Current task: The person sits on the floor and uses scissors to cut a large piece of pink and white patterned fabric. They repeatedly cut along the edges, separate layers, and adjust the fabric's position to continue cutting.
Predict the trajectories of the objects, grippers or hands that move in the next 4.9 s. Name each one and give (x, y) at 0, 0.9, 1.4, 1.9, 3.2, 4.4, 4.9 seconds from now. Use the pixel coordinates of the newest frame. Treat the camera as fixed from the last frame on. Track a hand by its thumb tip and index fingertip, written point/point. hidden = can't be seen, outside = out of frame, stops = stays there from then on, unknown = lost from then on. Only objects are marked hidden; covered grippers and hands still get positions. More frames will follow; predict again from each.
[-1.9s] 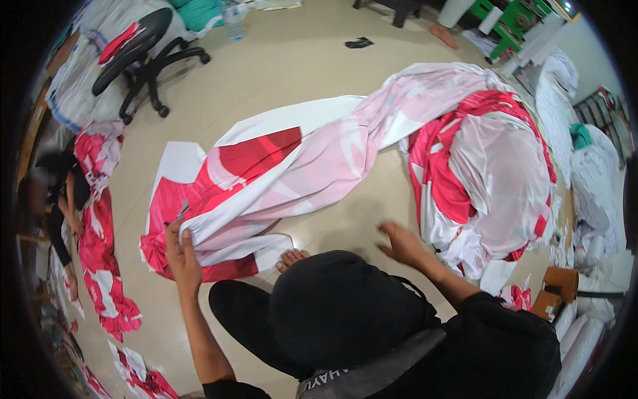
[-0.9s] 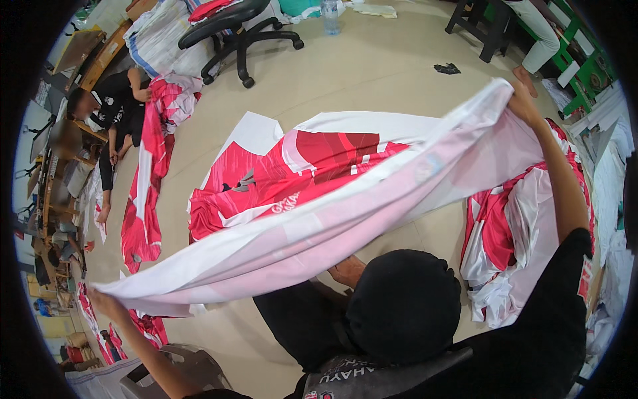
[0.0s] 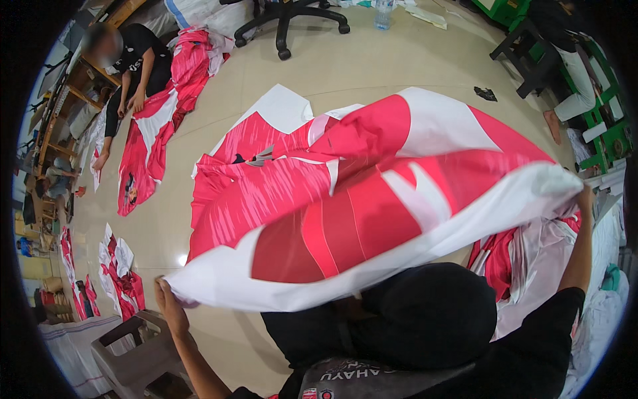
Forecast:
large pink and white patterned fabric: (349, 199) (336, 200) (327, 227) (346, 225) (342, 154) (327, 67) (354, 119)
left hand: (161, 281)/(170, 280) (296, 154)/(289, 136) (216, 220)/(212, 223) (197, 250)/(194, 244) (230, 269)/(211, 280) (88, 157)/(90, 149) (163, 199)/(165, 197)
right hand: (588, 180)/(591, 178) (421, 143)/(431, 111) (444, 182)/(440, 159) (482, 187)/(474, 167) (445, 194)/(448, 197) (504, 68)/(503, 64) (519, 106)/(519, 106)

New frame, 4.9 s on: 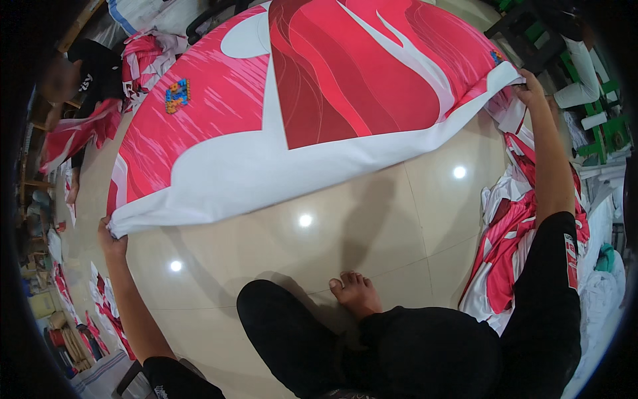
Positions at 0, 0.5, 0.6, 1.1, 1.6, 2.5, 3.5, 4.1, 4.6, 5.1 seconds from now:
large pink and white patterned fabric: (294, 85) (292, 95) (288, 92) (296, 97) (290, 101) (295, 112) (295, 110) (293, 110) (291, 102) (288, 94)
left hand: (108, 216)/(110, 213) (147, 223)/(149, 223) (146, 213)/(130, 215) (176, 173)/(160, 164) (171, 180)/(155, 171) (214, 171)/(199, 152) (202, 226)/(184, 208) (198, 244)/(178, 229) (198, 243)/(179, 228) (247, 175)/(233, 151)
right hand: (517, 66)/(516, 67) (478, 58)/(487, 59) (444, 57)/(454, 52) (393, 103)/(409, 89) (420, 118)/(446, 118) (474, 112)/(466, 106) (457, 159)/(457, 164) (474, 178)/(473, 177) (471, 201)/(483, 192) (305, 259)/(308, 245)

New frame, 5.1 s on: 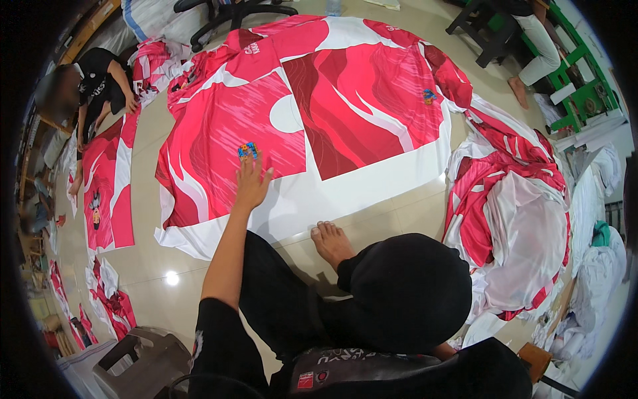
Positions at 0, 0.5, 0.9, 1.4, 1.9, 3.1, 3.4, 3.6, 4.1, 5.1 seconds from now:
large pink and white patterned fabric: (299, 110) (299, 110) (298, 110) (301, 120) (304, 128) (304, 135) stops
black tailor's scissors: hidden hidden hidden (375, 250) (347, 243) (340, 231) (339, 226) (338, 224) (337, 221) (333, 208)
right hand: (315, 237)/(316, 226) (309, 247)/(308, 239) (309, 250)/(306, 242) (338, 260)/(342, 256) (344, 254)/(349, 267) (337, 243)/(344, 256) (335, 238)/(342, 251) (334, 237)/(342, 250) (333, 232)/(340, 246) (326, 216)/(332, 230)

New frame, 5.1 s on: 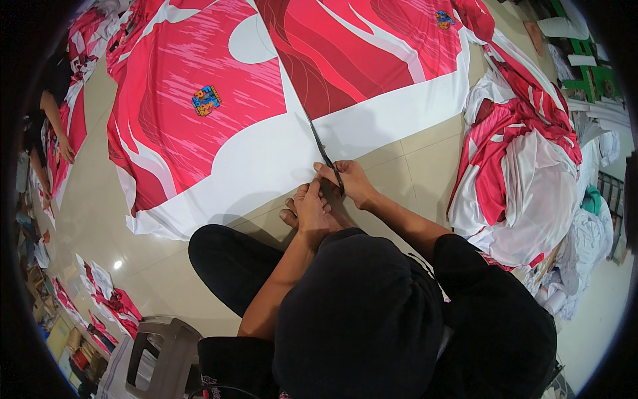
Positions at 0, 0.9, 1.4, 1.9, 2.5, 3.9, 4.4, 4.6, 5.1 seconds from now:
black tailor's scissors: (325, 155) (319, 141) (317, 137) (312, 125) (308, 117) (299, 95) (299, 92) (298, 88) (290, 73)
right hand: (318, 166)/(325, 181) (312, 151)/(327, 168) (310, 148)/(322, 163) (305, 135)/(322, 152) (301, 128)/(316, 144) (290, 102)/(305, 117) (286, 99)/(302, 111) (286, 94)/(303, 108) (277, 80)/(293, 91)

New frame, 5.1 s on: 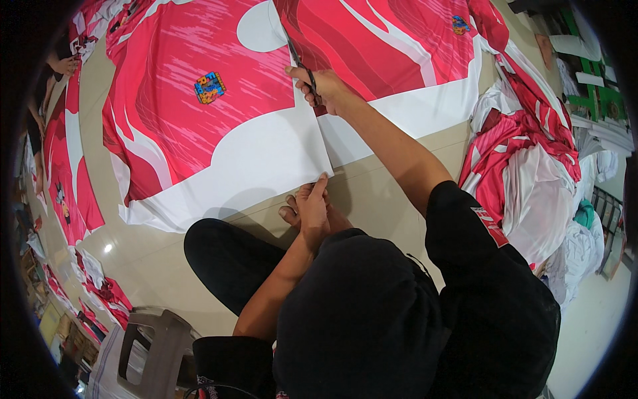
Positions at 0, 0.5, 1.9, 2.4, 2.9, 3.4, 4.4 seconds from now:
large pink and white patterned fabric: (282, 53) (281, 53) (292, 75) stops
black tailor's scissors: (300, 65) (299, 64) (445, 171) (373, 160) (328, 155) (325, 145) (315, 124)
left hand: (323, 174)/(323, 188) (323, 173)/(323, 186) (221, 266)/(206, 259) (230, 165)/(222, 157) (303, 145)/(298, 141) (305, 148)/(301, 144) (301, 153)/(298, 145)
right hand: (286, 71)/(302, 84) (284, 73)/(302, 83) (436, 181)/(456, 170) (366, 171)/(372, 183) (325, 169)/(334, 184) (318, 152)/(327, 167) (308, 132)/(318, 150)

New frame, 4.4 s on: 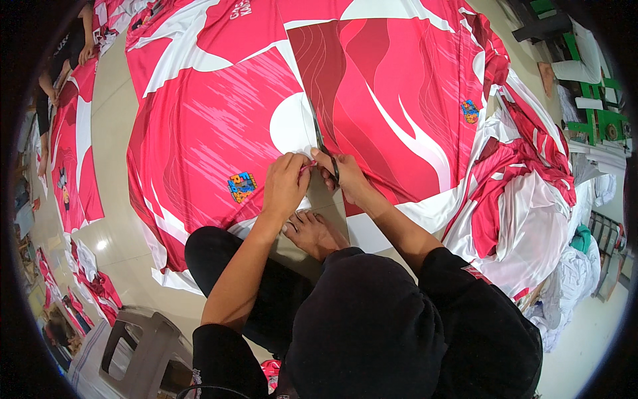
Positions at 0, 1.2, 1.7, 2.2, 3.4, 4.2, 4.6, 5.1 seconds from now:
large pink and white patterned fabric: (304, 95) (302, 94) (301, 94) (297, 93) (291, 89) stops
black tailor's scissors: (322, 146) (317, 128) (317, 129) (311, 106) (308, 95) (300, 70) (300, 71) (297, 58)
right hand: (315, 152)/(323, 171) (308, 130)/(323, 151) (305, 133)/(320, 151) (302, 111)/(318, 131) (294, 97)/(308, 112) (290, 75)/(301, 89) (288, 78)/(301, 91) (283, 63)/(296, 75)

